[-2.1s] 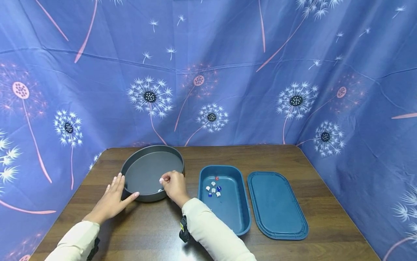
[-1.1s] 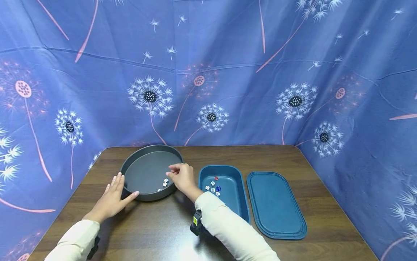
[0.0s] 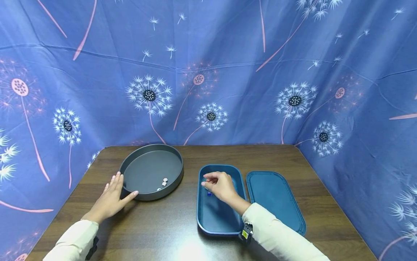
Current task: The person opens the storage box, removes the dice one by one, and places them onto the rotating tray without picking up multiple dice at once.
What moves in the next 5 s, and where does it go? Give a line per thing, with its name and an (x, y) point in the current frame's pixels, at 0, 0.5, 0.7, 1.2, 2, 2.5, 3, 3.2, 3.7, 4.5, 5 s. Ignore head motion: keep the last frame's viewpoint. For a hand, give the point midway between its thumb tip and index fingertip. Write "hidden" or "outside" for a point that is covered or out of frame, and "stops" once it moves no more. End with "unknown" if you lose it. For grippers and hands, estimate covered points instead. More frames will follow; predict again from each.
white die: (217, 193) (217, 193) (217, 193) (217, 193) (217, 194) (212, 184) (193, 172) (185, 171) (162, 171) (153, 178) (155, 182)
right hand: (206, 182) (220, 191) (220, 193) (220, 196) (221, 198) (215, 186) (196, 174) (187, 172) (164, 173) (155, 180) (156, 183)

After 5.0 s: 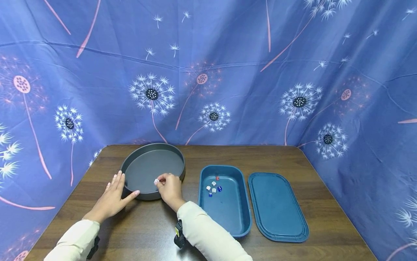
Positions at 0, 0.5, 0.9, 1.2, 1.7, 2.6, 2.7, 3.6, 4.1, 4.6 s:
right hand: (158, 183) (158, 183) (161, 172) (170, 168) (196, 169) (224, 187) (224, 188) stops

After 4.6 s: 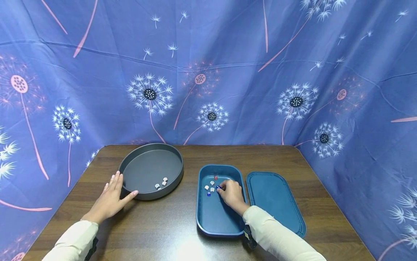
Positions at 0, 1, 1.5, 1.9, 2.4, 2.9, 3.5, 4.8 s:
dark blue die: (218, 188) (196, 169) (171, 166) (168, 167) (166, 173) (167, 174) (172, 181) (172, 181)
right hand: (222, 190) (200, 172) (175, 167) (171, 168) (169, 174) (170, 176) (173, 166) (211, 182)

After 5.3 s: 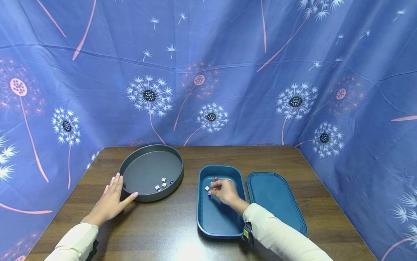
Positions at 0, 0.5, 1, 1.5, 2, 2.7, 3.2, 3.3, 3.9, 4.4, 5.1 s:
blue die: (209, 195) (210, 195) (209, 195) (209, 195) (211, 193) (193, 171) (174, 162) (171, 162) (166, 168) (166, 173) (169, 175)
right hand: (213, 193) (213, 197) (213, 199) (213, 199) (215, 195) (196, 174) (177, 164) (175, 164) (169, 169) stops

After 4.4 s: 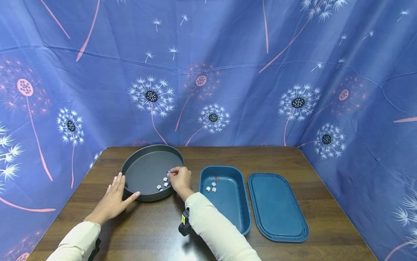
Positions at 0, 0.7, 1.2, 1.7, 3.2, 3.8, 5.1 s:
white die: (214, 189) (214, 189) (214, 189) (214, 189) (213, 190) (214, 190) (186, 168)
right hand: (170, 174) (171, 172) (181, 166) (198, 169) (218, 192) (218, 193) (190, 171)

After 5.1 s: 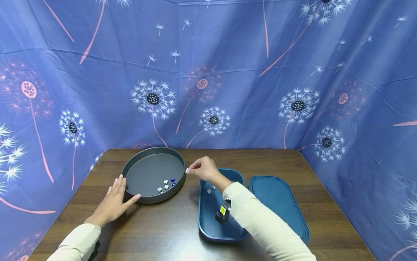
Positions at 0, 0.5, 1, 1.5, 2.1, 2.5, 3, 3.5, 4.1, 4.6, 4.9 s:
white die: (188, 170) (171, 171) (167, 174) (169, 178) stops
right hand: (192, 173) (174, 173) (170, 176) (171, 179) (173, 173) (182, 168) (201, 173) (210, 181) (212, 190) (212, 192) (212, 194)

